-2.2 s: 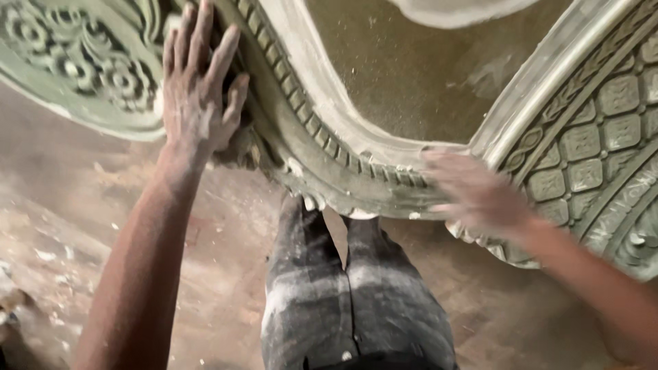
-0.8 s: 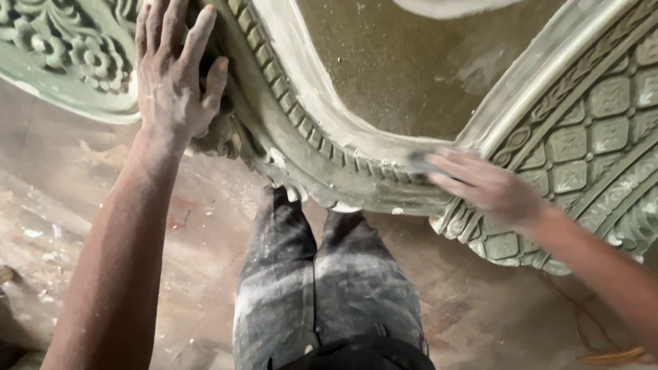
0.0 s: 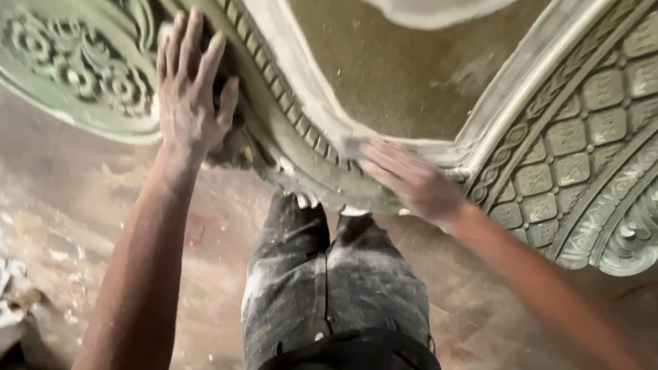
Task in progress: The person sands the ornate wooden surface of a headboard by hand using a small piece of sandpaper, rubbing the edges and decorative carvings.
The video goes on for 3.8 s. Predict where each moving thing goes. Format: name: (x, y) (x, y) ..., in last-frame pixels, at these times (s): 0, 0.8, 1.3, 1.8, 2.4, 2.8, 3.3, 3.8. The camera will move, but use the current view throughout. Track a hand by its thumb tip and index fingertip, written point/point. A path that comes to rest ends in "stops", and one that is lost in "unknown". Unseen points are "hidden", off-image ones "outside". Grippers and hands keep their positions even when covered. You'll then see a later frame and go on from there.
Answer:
small gray piece of sandpaper: (358, 148) (417, 128) (467, 146) (460, 138) (426, 142) (438, 143) (464, 129) (463, 139)
left hand: (235, 74)/(219, 30) (357, 173)/(382, 129) (423, 160)/(454, 154) (419, 144)/(447, 143) (409, 145)/(439, 147) (416, 136)/(448, 147) (427, 131)/(461, 138) (427, 137)/(464, 143)
right hand: (395, 170)/(376, 162) (405, 186)/(433, 165) (543, 173)/(580, 181) (526, 157)/(569, 162) (524, 159)/(561, 162) (523, 161)/(557, 166) (513, 157)/(531, 164) (517, 163)/(545, 168)

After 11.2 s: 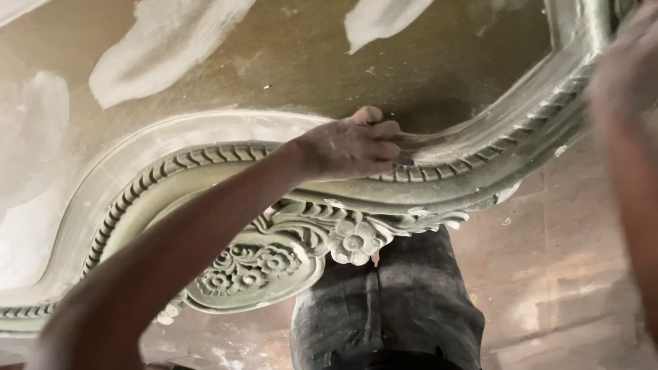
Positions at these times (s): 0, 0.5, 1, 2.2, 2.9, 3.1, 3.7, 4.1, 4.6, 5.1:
small gray piece of sandpaper: (403, 156) (397, 156) (450, 156) hidden (404, 124) (308, 108) (293, 110) (283, 111) (270, 113) (247, 124)
left hand: (350, 154)/(375, 157) (339, 156)/(357, 164) (408, 160)/(434, 155) (336, 203)/(319, 175) (273, 194)/(249, 183) (277, 194)/(252, 183) (273, 193)/(246, 185) (272, 196)/(246, 188) (284, 195)/(244, 191) (223, 212)/(193, 204)

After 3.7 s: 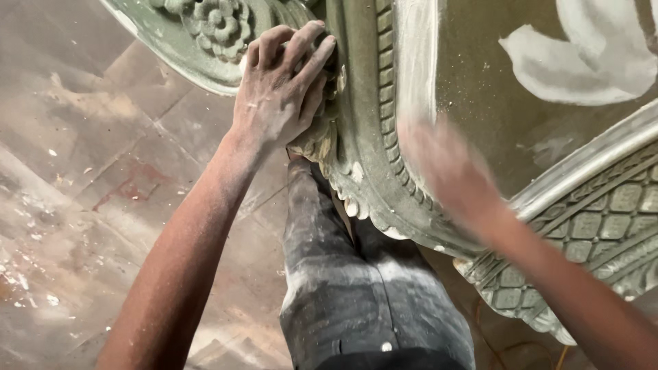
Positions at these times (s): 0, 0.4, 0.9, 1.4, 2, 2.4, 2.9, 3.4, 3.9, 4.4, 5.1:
small gray piece of sandpaper: (438, 75) (438, 65) (438, 50) (430, 24) outside outside outside outside outside outside outside
left hand: (318, 78)/(324, 36) (311, 77)/(317, 36) (320, 93)/(310, 32) outside outside outside outside outside outside outside outside
right hand: (443, 158)/(418, 134) (427, 128)/(405, 103) (442, 92)/(418, 56) (422, 76)/(402, 43) (436, 43)/(412, 1) (404, 15)/outside outside outside outside outside outside

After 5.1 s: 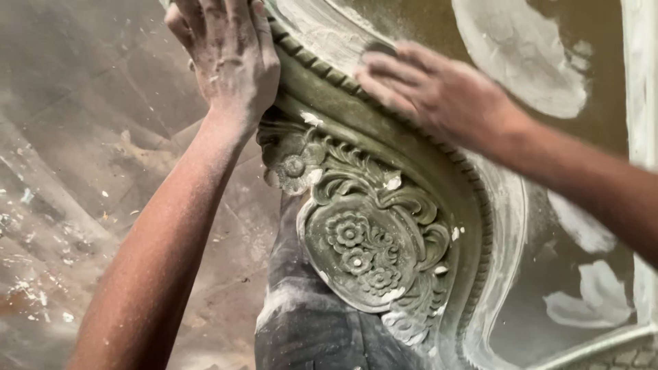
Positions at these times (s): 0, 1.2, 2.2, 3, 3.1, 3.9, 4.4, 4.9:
small gray piece of sandpaper: (380, 53) (499, 112) (462, 111) (372, 55) (404, 76) (428, 112) (332, 79) (329, 60)
left hand: (245, 15)/outside (242, 2)/outside (249, 4)/outside (252, 3)/outside outside (265, 23)/outside (270, 23)/outside outside
right hand: (432, 104)/(372, 84) (510, 135)/(506, 120) (462, 75)/(467, 65) (374, 60)/(402, 60) (394, 82)/(417, 76) (412, 115)/(448, 104) (327, 72)/(350, 72) outside

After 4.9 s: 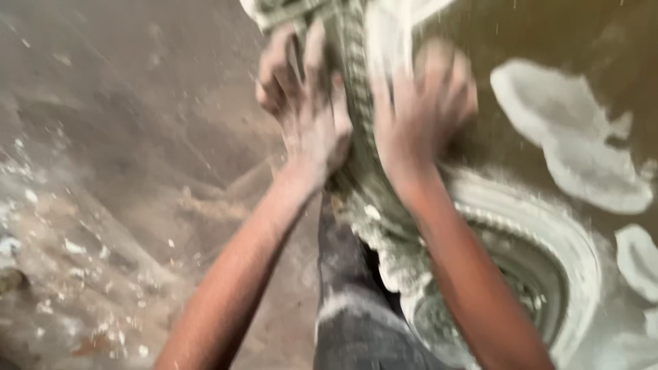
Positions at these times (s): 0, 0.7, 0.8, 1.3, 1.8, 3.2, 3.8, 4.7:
small gray piece of sandpaper: (402, 133) (397, 107) (391, 11) (392, 10) hidden hidden hidden (595, 365)
left hand: (332, 75)/(314, 29) (338, 78)/(319, 23) (342, 79)/(323, 26) (341, 83)/(321, 29) (337, 72)/(315, 30) (324, 62)/(307, 15) (326, 60)/(319, 4) (464, 226)/(510, 208)
right hand: (380, 78)/(403, 63) (386, 91)/(403, 100) (389, 14)/(403, 18) (387, 4)/(397, 15) (377, 46)/(422, 11) (477, 165)/(486, 156) (451, 145)/(456, 152) (590, 360)/(593, 369)

